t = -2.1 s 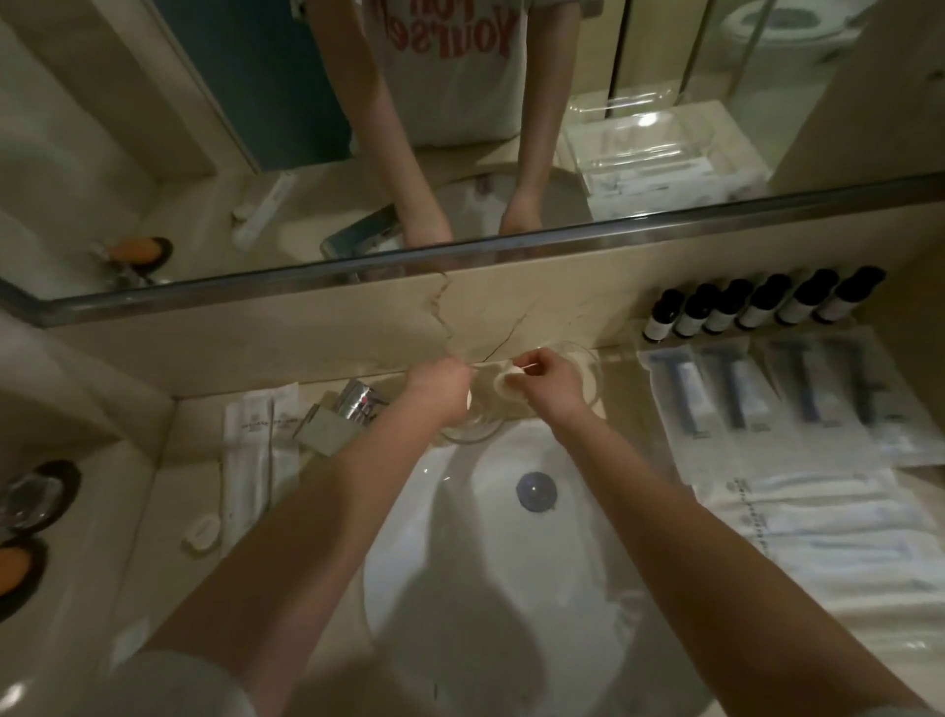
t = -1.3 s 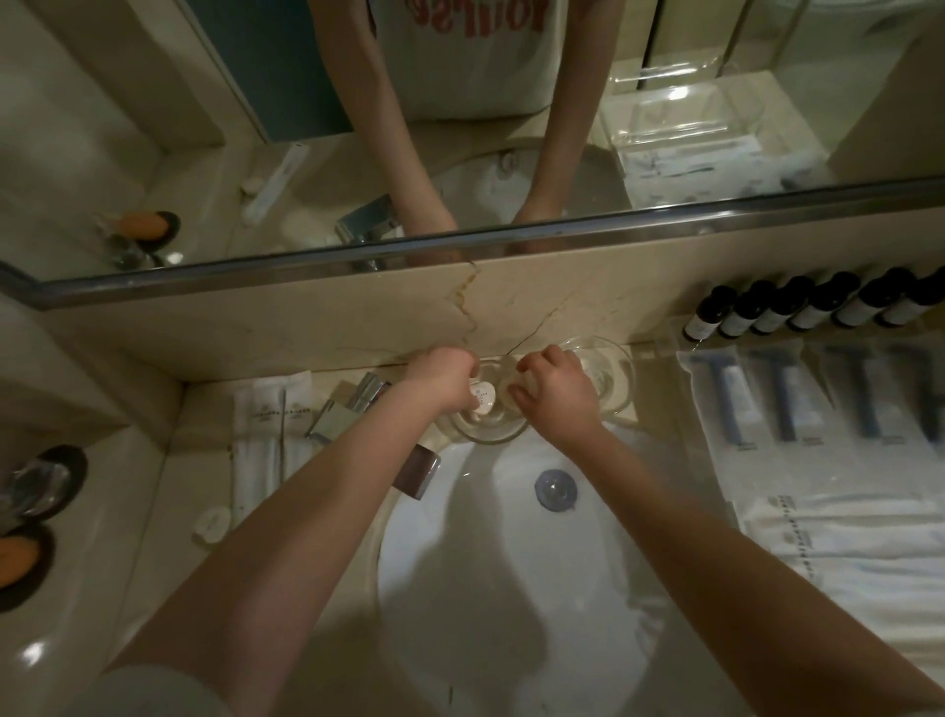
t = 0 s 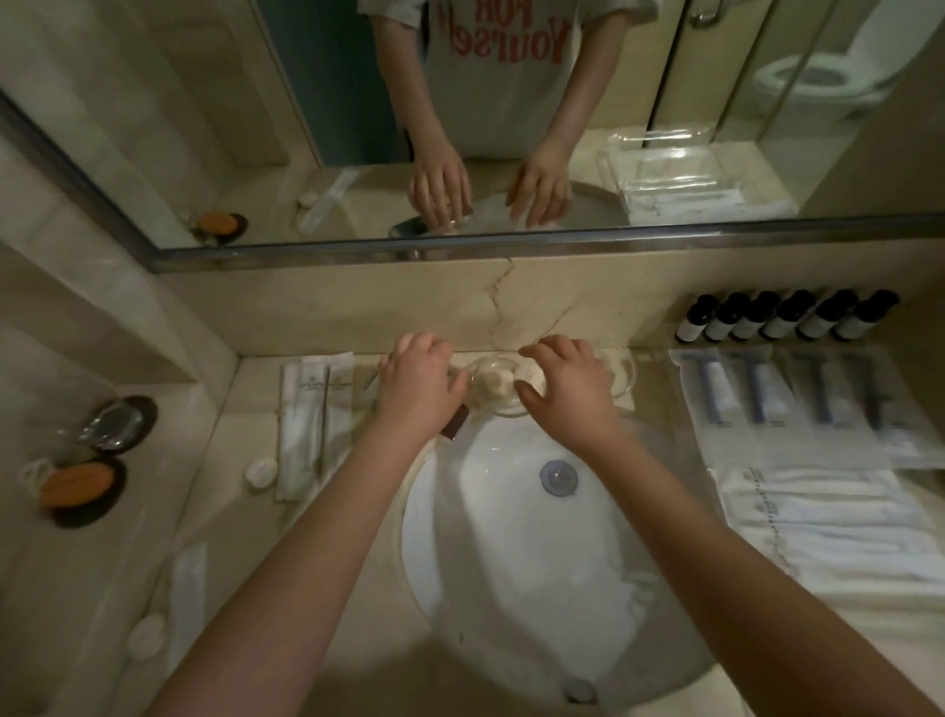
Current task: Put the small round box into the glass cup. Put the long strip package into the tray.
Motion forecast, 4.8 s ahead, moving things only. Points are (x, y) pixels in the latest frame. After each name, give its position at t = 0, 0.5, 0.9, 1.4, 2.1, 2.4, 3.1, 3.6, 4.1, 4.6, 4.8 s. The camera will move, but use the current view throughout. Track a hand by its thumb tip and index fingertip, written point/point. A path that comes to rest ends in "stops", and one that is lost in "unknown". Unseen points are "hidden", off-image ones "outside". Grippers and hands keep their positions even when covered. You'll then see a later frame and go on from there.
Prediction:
long white strip package: (187, 603) (187, 603) (187, 603) (206, 639) (211, 608) (257, 560) (586, 456) (772, 565) (804, 624) (819, 622) (869, 647)
long white strip package: (338, 414) (338, 414) (338, 414) (340, 406) (319, 435) (344, 485) (638, 571) (820, 633) (887, 679) (887, 678) (902, 682)
left hand: (463, 364)/(450, 344) (288, 536)/(276, 507) (187, 649)/(160, 643) (196, 639)/(171, 636) (191, 638)/(185, 634) (238, 603)/(231, 607) (597, 500)/(583, 493) (746, 612)/(744, 615) (792, 638)/(768, 623) (808, 629)/(806, 624) (840, 655)/(832, 663)
right hand: (519, 384)/(523, 353) (375, 527)/(372, 483) (298, 568)/(298, 514) (310, 460)/(348, 416) (316, 490)/(325, 496) (351, 544)/(359, 541) (700, 656)/(695, 652) (896, 683)/(871, 634) (905, 700)/outside (870, 651)/outside outside

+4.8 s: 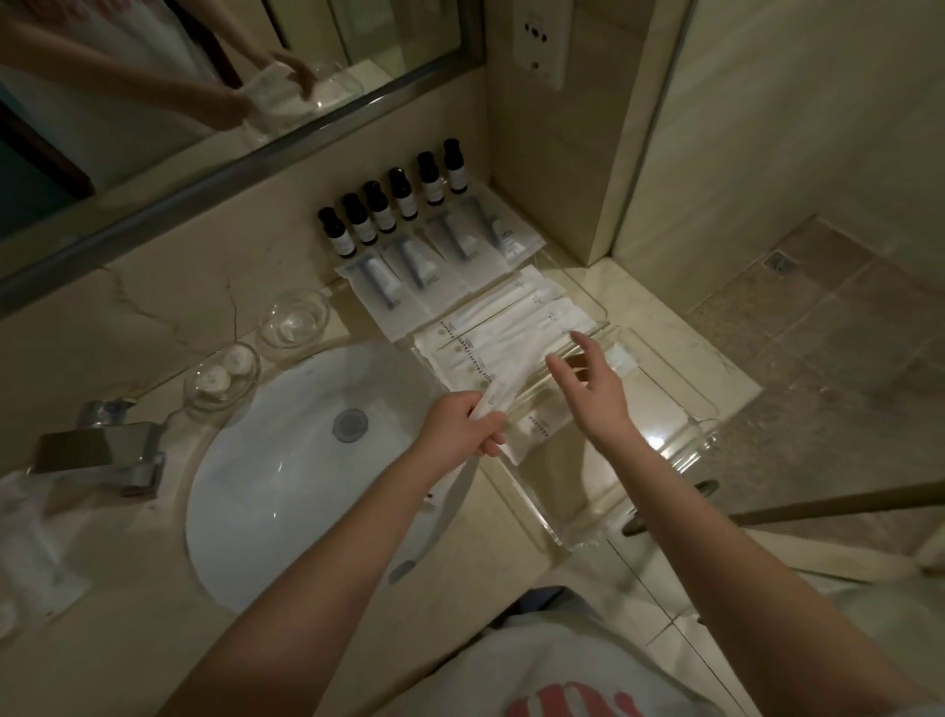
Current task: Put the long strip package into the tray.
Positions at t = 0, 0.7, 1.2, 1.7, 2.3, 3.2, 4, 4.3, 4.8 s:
long white strip package: (496, 396) (520, 413) (527, 387) (594, 432) (584, 426) (582, 417) stops
long white strip package: (38, 547) (38, 547) (38, 547) (38, 547) (38, 547) (38, 547) (38, 547) (23, 541) (29, 519)
left hand: (501, 413)/(503, 422) (526, 379)/(526, 377) (490, 363)/(482, 359) (549, 452)/(531, 462) (543, 441)/(527, 431) (258, 504)/(245, 483) outside outside outside
right hand: (548, 354)/(563, 338) (560, 337)/(551, 324) (585, 397)/(592, 403) (623, 399)/(632, 371) (602, 415)/(609, 396) (333, 480)/(331, 436) (12, 587)/(27, 540) (16, 576)/(35, 524) (62, 530)/(66, 513)

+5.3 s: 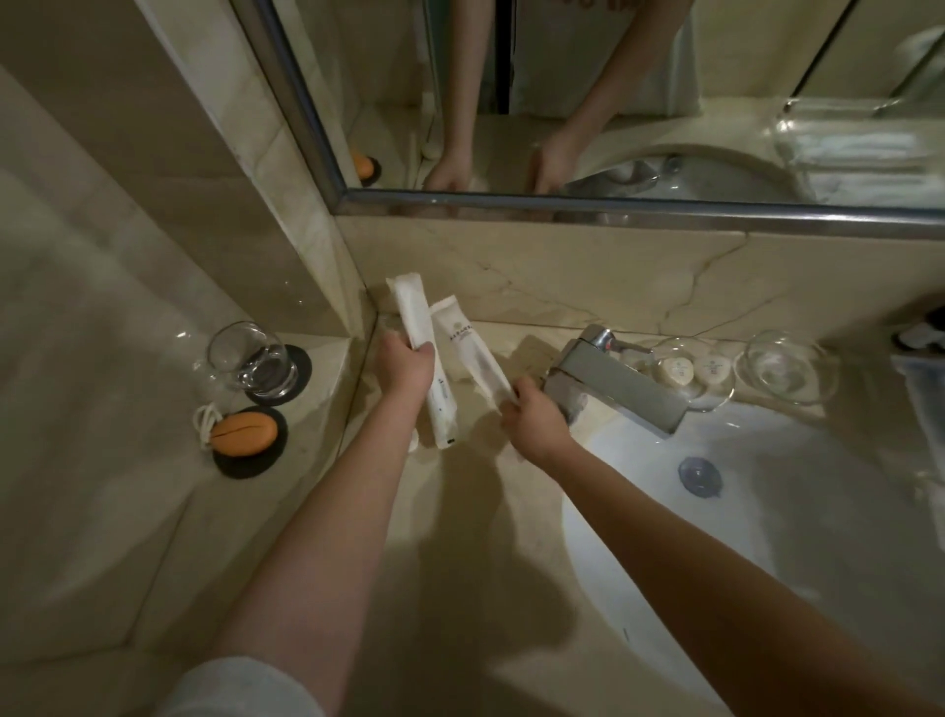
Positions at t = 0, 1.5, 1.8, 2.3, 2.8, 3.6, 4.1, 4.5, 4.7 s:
long white strip package: (480, 362) outside outside outside hidden hidden hidden hidden hidden
long white strip package: (425, 359) (936, 571) outside outside outside outside outside outside outside
left hand: (425, 345)/(412, 344) outside outside outside outside outside outside outside outside
right hand: (508, 398)/(506, 393) outside outside outside outside outside outside outside outside

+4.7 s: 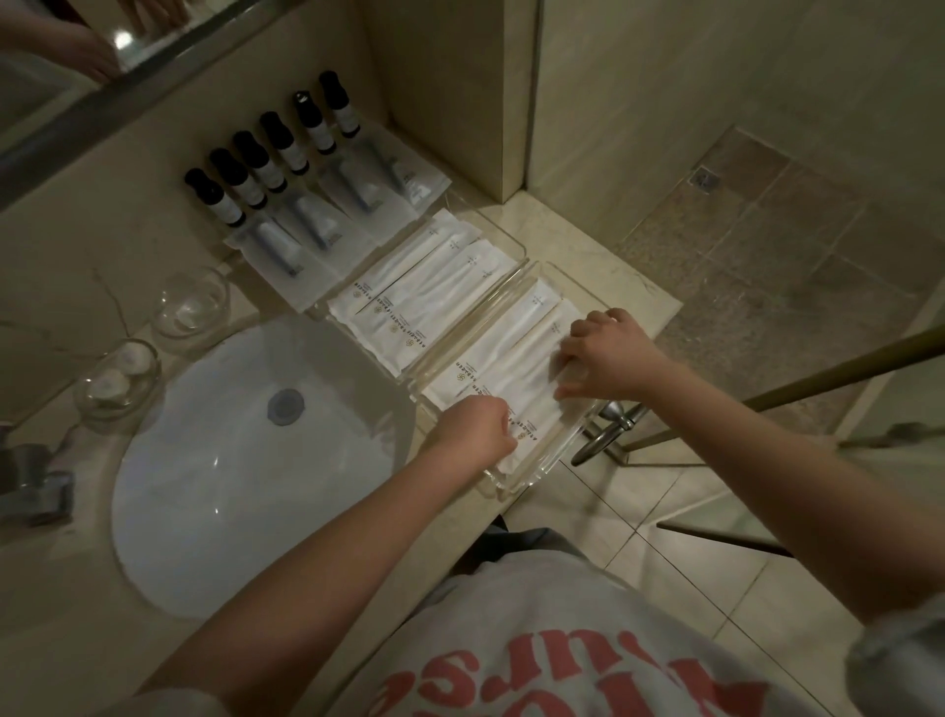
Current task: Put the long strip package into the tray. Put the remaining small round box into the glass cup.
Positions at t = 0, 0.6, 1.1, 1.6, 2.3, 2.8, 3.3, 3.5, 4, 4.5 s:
small round white box: outside outside outside outside outside outside outside outside (71, 543) (182, 335)
small round white box: hidden hidden hidden outside hidden hidden outside outside outside (1, 430)
long white strip package: (548, 405) (548, 405) (598, 356) stops
left hand: (507, 435)/(501, 437) (483, 411)/(488, 389) (372, 415)/(367, 401) (100, 613)/(81, 590) outside outside outside outside (19, 647)/outside (103, 416)/(68, 385)
right hand: (552, 391)/(562, 356) (537, 400)/(534, 341) (451, 411)/(444, 359) (182, 568)/(159, 514) outside outside outside outside (73, 580)/(20, 559) (155, 359)/(182, 329)

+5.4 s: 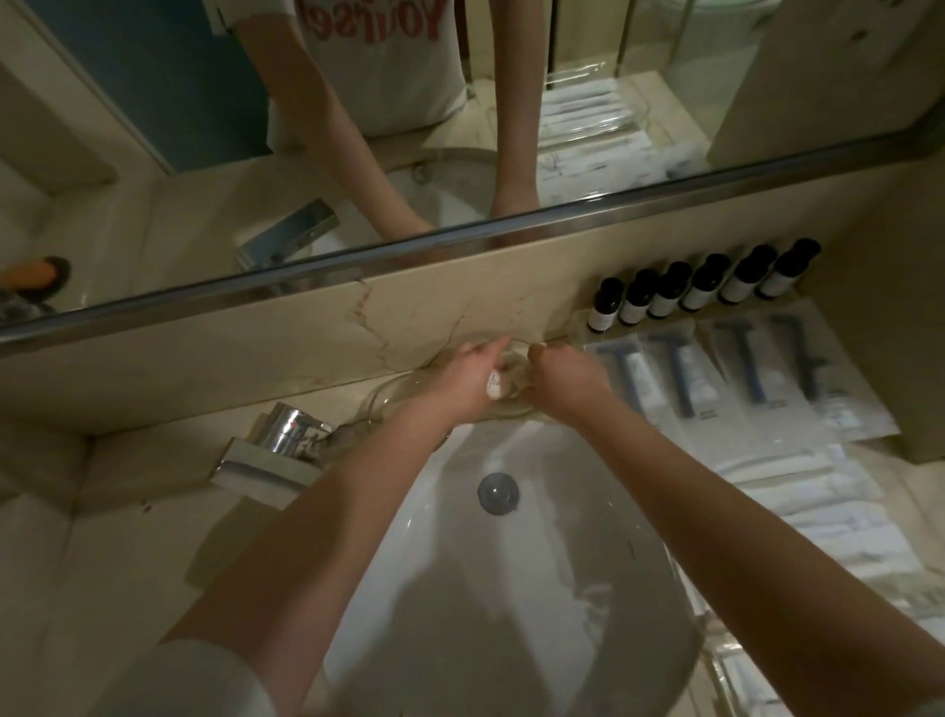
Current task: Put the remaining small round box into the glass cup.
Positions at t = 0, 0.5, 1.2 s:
left hand: (488, 394)/(503, 333) (503, 391)/(483, 357) (495, 385)/(501, 360)

